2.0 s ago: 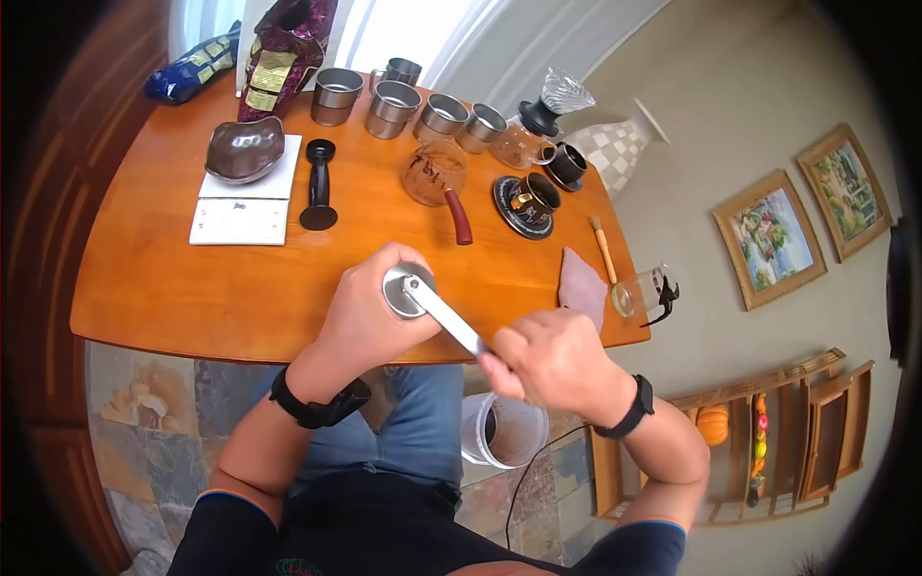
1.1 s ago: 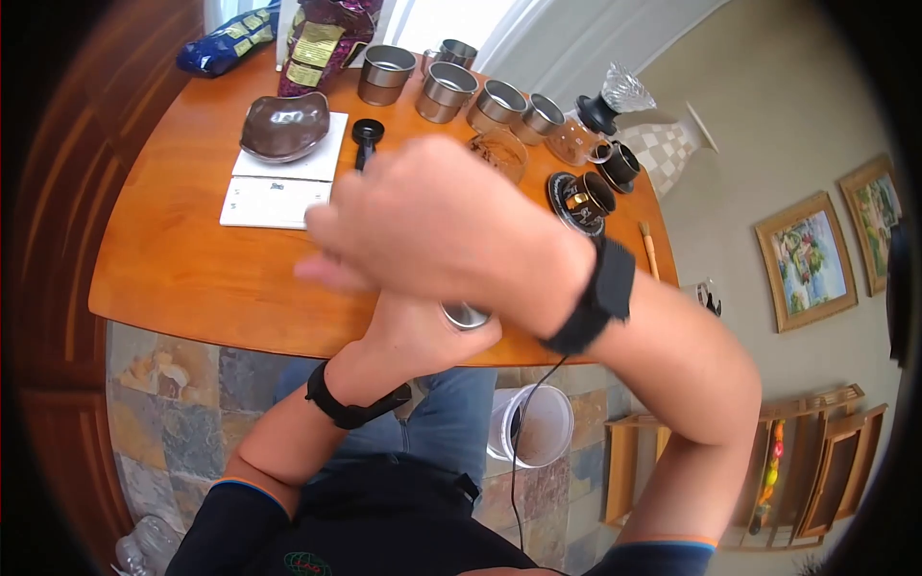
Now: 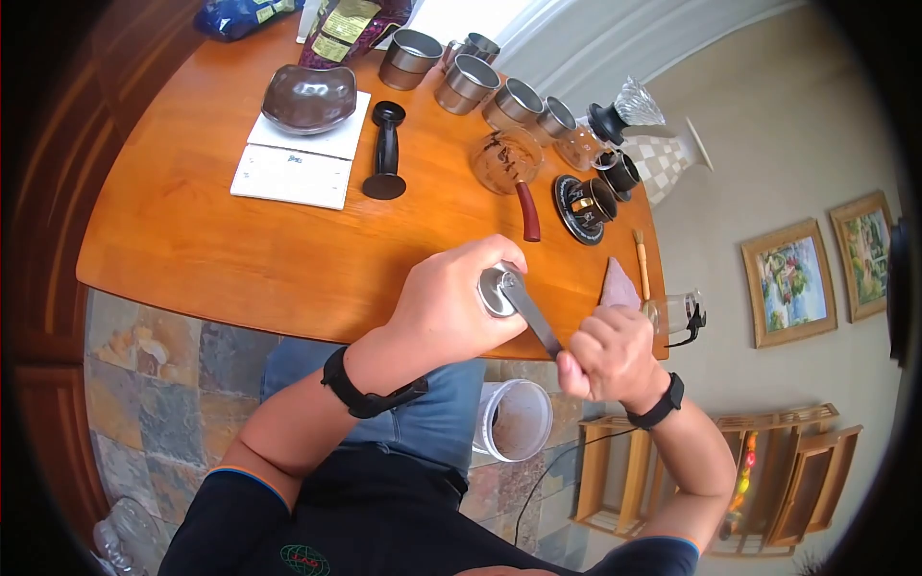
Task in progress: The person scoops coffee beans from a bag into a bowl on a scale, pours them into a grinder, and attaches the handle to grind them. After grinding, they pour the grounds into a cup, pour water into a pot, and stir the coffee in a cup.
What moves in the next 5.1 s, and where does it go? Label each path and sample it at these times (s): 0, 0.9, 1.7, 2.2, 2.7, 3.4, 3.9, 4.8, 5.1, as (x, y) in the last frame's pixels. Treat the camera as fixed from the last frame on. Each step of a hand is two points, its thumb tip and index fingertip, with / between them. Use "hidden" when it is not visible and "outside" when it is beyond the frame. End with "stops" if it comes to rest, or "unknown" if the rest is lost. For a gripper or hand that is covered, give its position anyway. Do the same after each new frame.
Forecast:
steel hand coffee grinder body: (497, 292) hidden (494, 279) (486, 275) (491, 295) (480, 265) (500, 258) (489, 273) (489, 273)
metal grinder crank handle: (533, 317) hidden (539, 298) hidden hidden (524, 300) (522, 277) (520, 241) (532, 283)
left hand: (519, 309)/(518, 269) (513, 296)/(517, 266) (523, 286)/(512, 257) (510, 287)/(496, 264) (522, 296)/(520, 254) (513, 272)/(496, 241) (504, 294)/(494, 258) (519, 278)/(502, 251) (518, 282)/(505, 250)
right hand: (563, 347)/(595, 354) (377, 306)/(410, 268) (573, 315)/(601, 326) (451, 416)/(495, 379) (387, 256)/(436, 218) (548, 342)/(584, 345) (419, 386)/(458, 345) (545, 205)/(565, 215) (569, 303)/(599, 310)

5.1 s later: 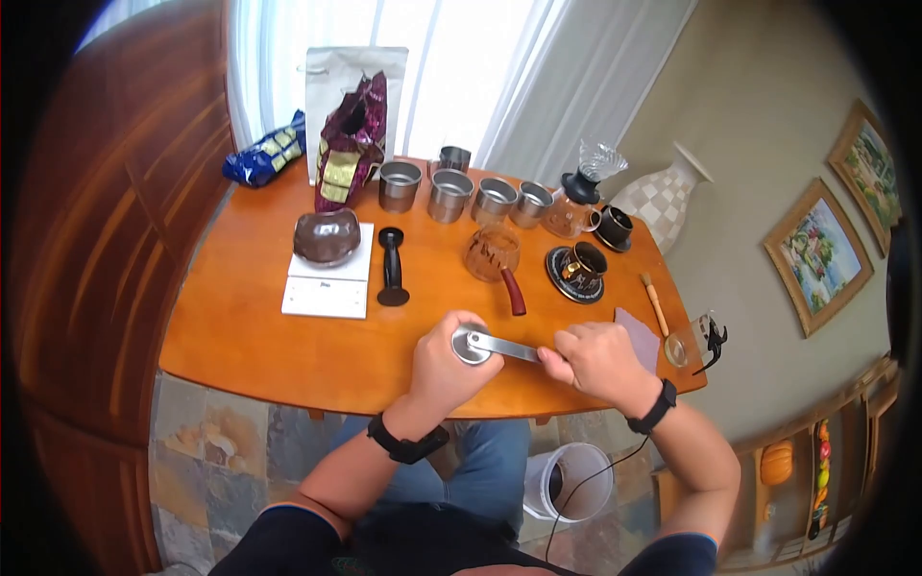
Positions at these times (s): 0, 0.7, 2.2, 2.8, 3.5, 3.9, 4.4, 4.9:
metal grinder crank handle: (507, 347) hidden (475, 364) (492, 346) (508, 329) (494, 365) (489, 340) (485, 320)
right hand: (540, 356)/(572, 356) (382, 403)/(407, 367) (443, 442)/(484, 421) (379, 361)/(411, 327) (529, 304)/(556, 312) (501, 409)/(543, 401) (381, 398)/(408, 365) (494, 279)/(518, 285)

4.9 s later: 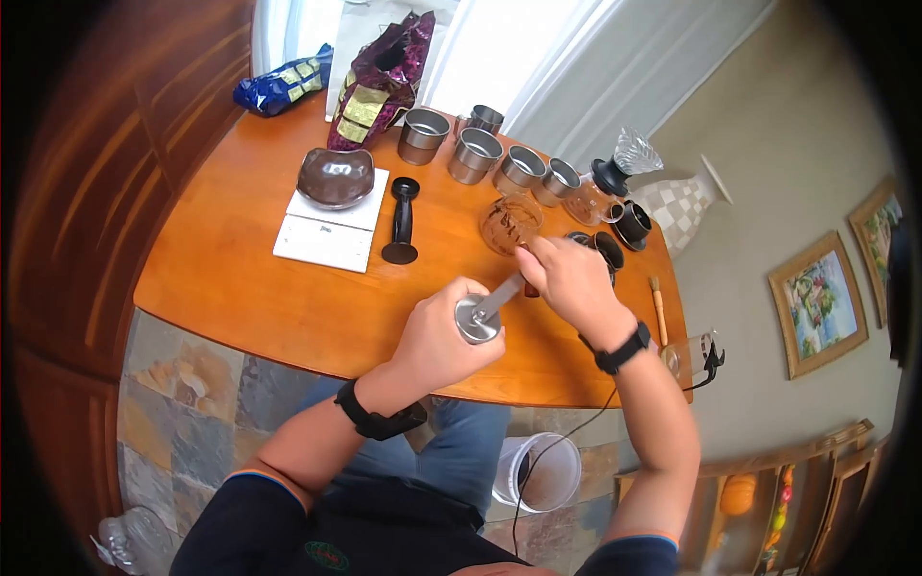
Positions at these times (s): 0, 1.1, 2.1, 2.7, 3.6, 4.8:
metal grinder crank handle: (500, 297) hidden (509, 326) (504, 315) (496, 298) hidden
left hand: (500, 331)/(485, 306) (496, 335)/(494, 310) (492, 336)/(479, 310) (487, 348)/(476, 318) (495, 340)/(481, 315) (507, 315)/(498, 287)
right hand: (518, 254)/(541, 265) (387, 398)/(405, 366) (541, 326)/(578, 334) (403, 431)/(444, 402) (505, 247)/(531, 261) (364, 371)/(397, 339)

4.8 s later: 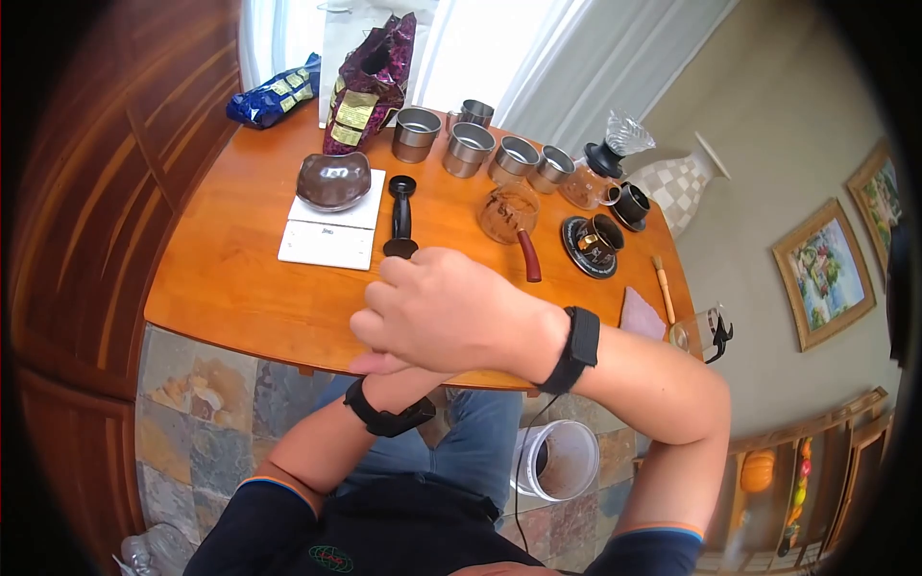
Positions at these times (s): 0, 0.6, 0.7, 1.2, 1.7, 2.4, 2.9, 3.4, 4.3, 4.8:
steel hand coffee grinder body: hidden (490, 313) (493, 315) (475, 314) (490, 320) (485, 317) (477, 310) (472, 310) (462, 310) (476, 314)
metal grinder crank handle: hidden (460, 278) (469, 275) (513, 298) (490, 357) (499, 278) (494, 349) (498, 330) (503, 301) (474, 345)
left hand: (509, 299)/(499, 273) (509, 323)/(497, 300) (510, 325)/(498, 303) (498, 322)/(482, 296) (515, 328)/(496, 304) (502, 321)/(486, 295) (498, 315)/(482, 289) (489, 319)/(474, 293) (487, 317)/(466, 289) (501, 322)/(484, 296)
right hand: (371, 361)/(401, 327) (398, 251)/(435, 229) (415, 238)/(452, 223) (537, 273)/(564, 286) (467, 421)/(513, 415) (495, 228)/(513, 228) (491, 402)/(536, 399) (380, 391)/(422, 361) (531, 288)/(561, 297) (441, 424)/(493, 411)

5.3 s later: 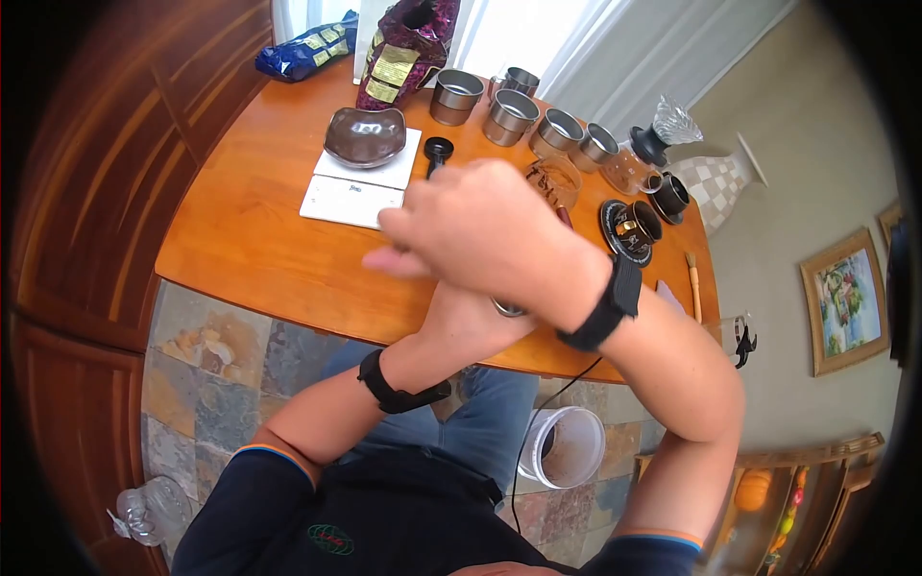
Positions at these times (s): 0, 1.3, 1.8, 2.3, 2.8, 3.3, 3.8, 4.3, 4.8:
steel hand coffee grinder body: (509, 307) (512, 291) (523, 304) (516, 292) (509, 290) (484, 273) (478, 272) (478, 284) (478, 284)
metal grinder crank handle: hidden (511, 326) (537, 297) (554, 278) (515, 348) (577, 355) (588, 388) (499, 396) (362, 332)
left hand: (540, 300)/(529, 258) (533, 305)/(520, 279) (546, 305)/(542, 258) (534, 303)/(520, 275) (536, 300)/(520, 272) (519, 285)/(499, 256) (516, 289)/(496, 237) (483, 421)/(479, 424) (352, 341)/(369, 349)
right hand: (389, 259)/(432, 232) (446, 395)/(504, 391) (403, 250)/(454, 227) (576, 249)/(601, 269) (491, 395)/(537, 403) (549, 390)/(580, 409) (584, 411)/(564, 423) (492, 428)/(499, 431) (522, 408)/(536, 406)

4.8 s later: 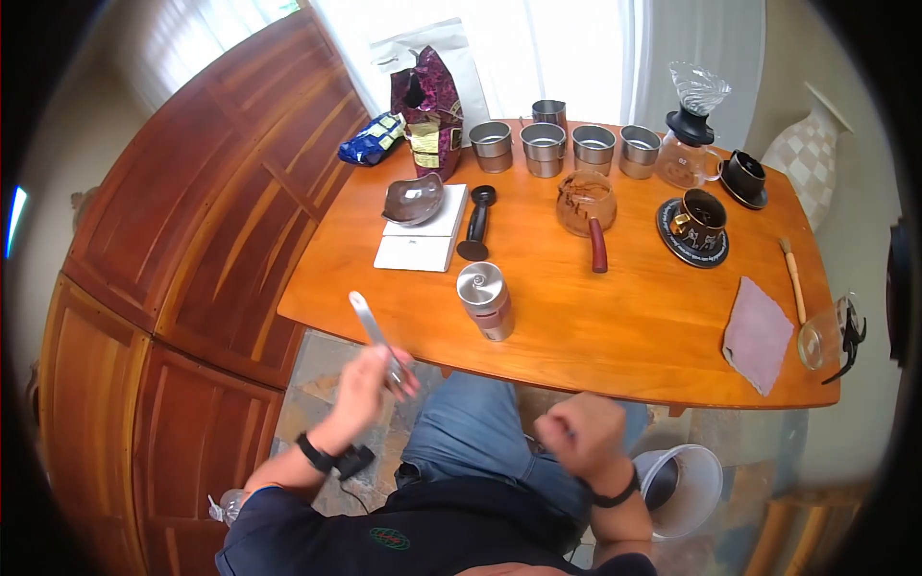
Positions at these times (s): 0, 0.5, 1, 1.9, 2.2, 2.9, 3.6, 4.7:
steel hand coffee grinder body: (487, 301) (487, 301) (487, 301) (487, 301) (487, 301) (487, 301) (499, 314) (480, 339)
metal grinder crank handle: (376, 336) (332, 244) stops
left hand: (384, 349)/(407, 360) (331, 246)/(326, 261) (328, 236)/(321, 254) (324, 244)/(315, 244) (325, 246)/(313, 241) (491, 277)/(483, 241) (517, 308)/(510, 281) (505, 346)/(490, 308)
right hand: (536, 421)/(554, 420) (601, 360)/(613, 371) (603, 356)/(615, 369) (601, 354)/(614, 367) (602, 354)/(615, 368) (602, 356)/(612, 368) (481, 370)/(519, 311) (475, 357)/(497, 331)

